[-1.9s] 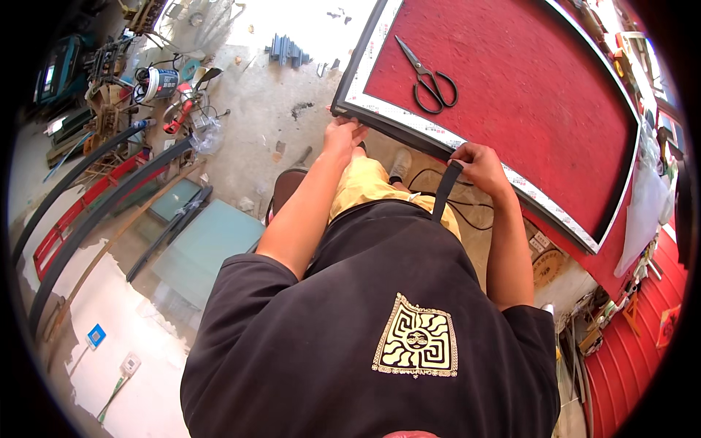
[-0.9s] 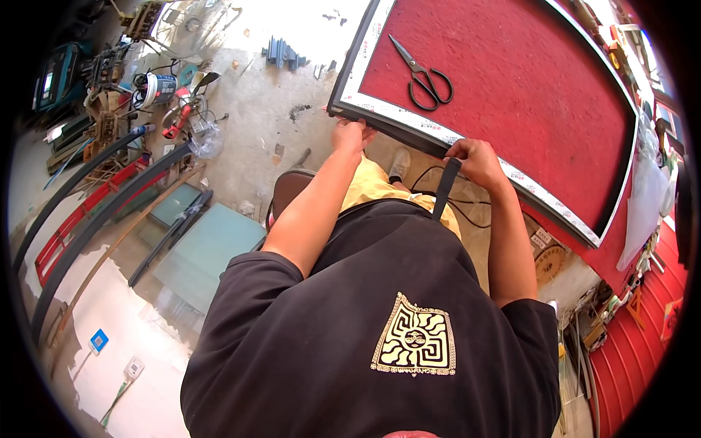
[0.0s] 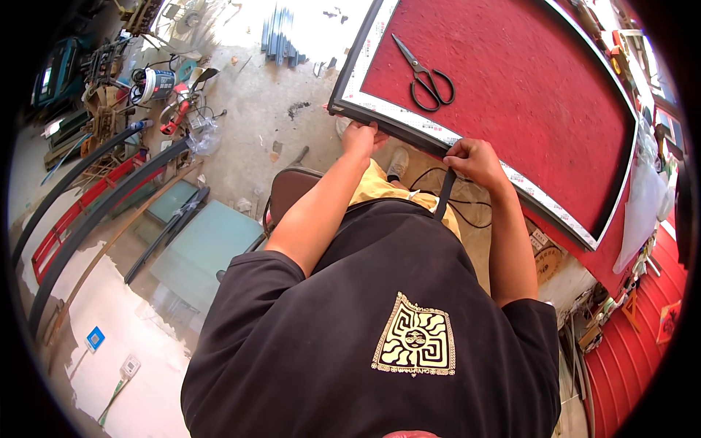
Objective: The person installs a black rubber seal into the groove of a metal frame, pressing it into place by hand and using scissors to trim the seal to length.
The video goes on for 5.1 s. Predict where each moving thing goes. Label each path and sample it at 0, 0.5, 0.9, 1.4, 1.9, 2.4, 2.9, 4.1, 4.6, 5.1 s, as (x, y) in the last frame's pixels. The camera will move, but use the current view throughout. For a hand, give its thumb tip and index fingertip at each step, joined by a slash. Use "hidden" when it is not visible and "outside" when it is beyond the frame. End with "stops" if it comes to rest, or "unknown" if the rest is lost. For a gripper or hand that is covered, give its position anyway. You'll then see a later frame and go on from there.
black rubber seal strip: (449, 177) (440, 176) (449, 175) (451, 177) (452, 176) (453, 176) (456, 178) (451, 176) (440, 178) (436, 185)
left hand: (377, 120)/(376, 120) (386, 122)/(387, 124) (395, 128)/(394, 129) (385, 124)/(386, 128) (362, 116)/(363, 120) (330, 106)/(328, 106) (326, 107)/(328, 105) (325, 115)/(331, 114) (392, 130)/(392, 133) (399, 134)/(396, 132)

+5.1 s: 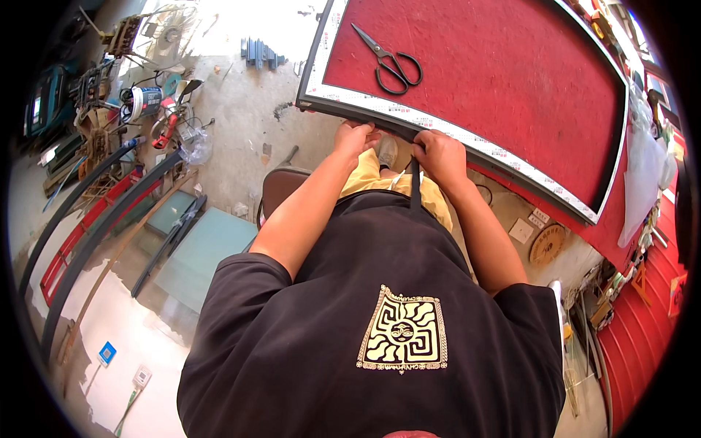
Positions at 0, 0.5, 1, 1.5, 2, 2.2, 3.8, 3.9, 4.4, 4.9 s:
black rubber seal strip: (415, 168) (404, 178) (403, 181) (404, 144) (493, 194) (532, 218) (535, 267) (540, 254) (535, 178) (517, 174)
left hand: (373, 120)/(371, 119) (380, 124)/(378, 126) (384, 124)/(381, 127) (369, 117)/(367, 114) (356, 112)/(358, 111) (350, 111)/(350, 108) (360, 115)/(361, 116) (358, 115)/(359, 115) (360, 114)/(360, 117) (351, 117)/(350, 113)
right hand: (418, 143)/(421, 141) (418, 144)/(419, 147) (417, 148)/(418, 149) (425, 157)/(425, 151) (526, 218)/(532, 209) (585, 242)/(586, 247) (622, 371)/(621, 362) (623, 325)/(621, 319) (562, 171)/(569, 172) (548, 166)/(544, 178)

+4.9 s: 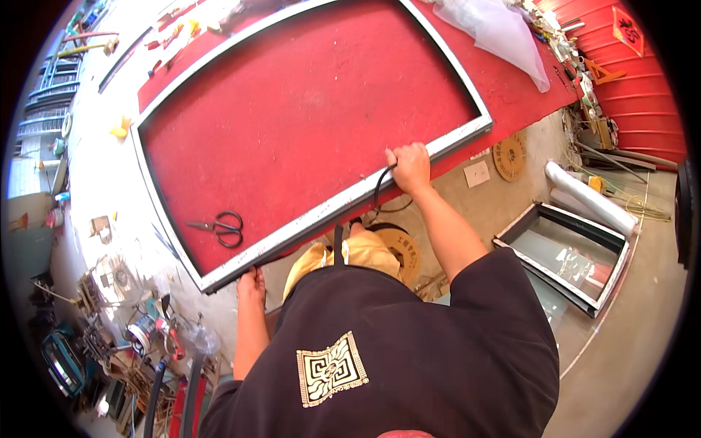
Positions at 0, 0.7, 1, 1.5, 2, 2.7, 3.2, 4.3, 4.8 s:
black rubber seal strip: (381, 178) (383, 192) (369, 196) stops
left hand: (251, 262)/(249, 258) (253, 259)/(255, 258) (265, 253)/(267, 255) (273, 254)/(275, 255) (273, 255)/(278, 252) (261, 258)/(266, 257) (269, 254)/(274, 253) (278, 250)/(284, 250) (291, 244)/(297, 246)
right hand: (388, 148)/(399, 158) (391, 156)/(401, 161) (367, 159)/(381, 165) (376, 156)/(387, 158) (374, 158)/(385, 160) stops

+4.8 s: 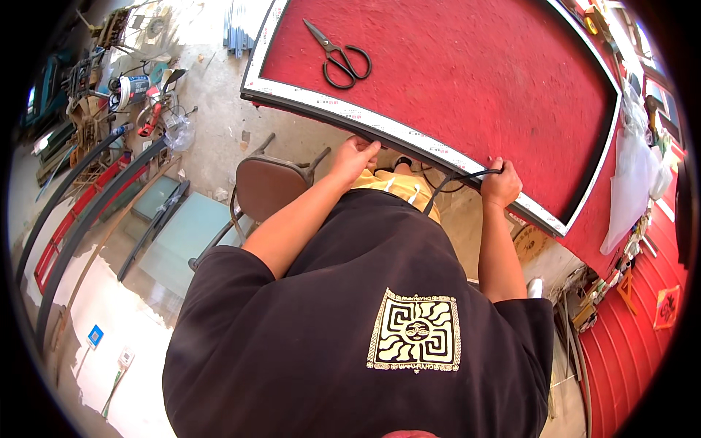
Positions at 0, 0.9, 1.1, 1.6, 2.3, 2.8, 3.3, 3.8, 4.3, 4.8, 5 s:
left hand: (375, 135)/(373, 141) (377, 150)/(371, 146) (380, 148)/(375, 145) (368, 166)/(360, 164) (379, 176)/(374, 172) (380, 151)/(376, 149) (380, 140)/(380, 144) (380, 137)/(388, 145) (382, 137)/(388, 147) (369, 132)/(375, 139) (362, 128)/(366, 135)

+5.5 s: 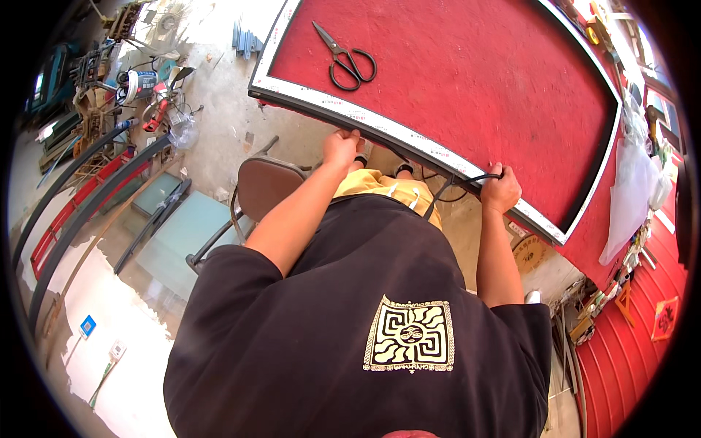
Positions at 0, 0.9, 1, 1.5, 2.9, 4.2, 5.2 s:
black rubber seal strip: (473, 180) (472, 179) (471, 179) (470, 179) (515, 235) (504, 210) (506, 209)
left hand: (359, 129)/(361, 135) (367, 134)/(370, 141) (375, 138)/(378, 146) (383, 141)/(385, 151) (370, 142)/(372, 145) (373, 140)/(379, 149) (395, 149)/(400, 162)
right hand: (499, 161)/(499, 170) (498, 162)/(499, 171) (498, 161)/(499, 170) (497, 160)/(497, 169) (607, 293)/(600, 291) (539, 193)/(539, 196) (545, 193)/(543, 195)

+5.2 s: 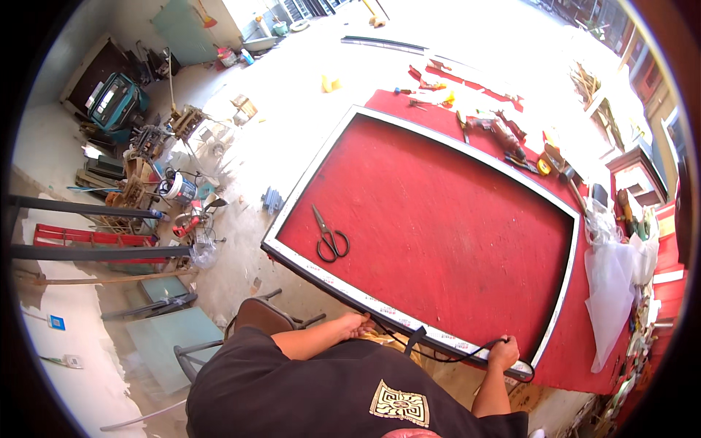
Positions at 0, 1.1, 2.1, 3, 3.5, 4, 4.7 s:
black rubber seal strip: (468, 356) (469, 355) (470, 358) (463, 349) (468, 347) (468, 346) (470, 334)
black-handled scissors: (325, 231) (325, 231) (325, 231) (307, 222) (311, 224) (345, 246) (404, 312)
left hand: (369, 311)/(372, 323) (365, 308)/(368, 316) (353, 267)/(354, 270) (321, 224)/(308, 223) (322, 226)/(318, 226) (356, 247)/(355, 241) (419, 314)/(412, 301)
right hand: (507, 334)/(507, 337) (507, 334)/(506, 338) (509, 332)/(509, 336) (504, 333)/(502, 338) (504, 334)/(501, 339) (502, 334)/(499, 339) (487, 325)/(486, 329)

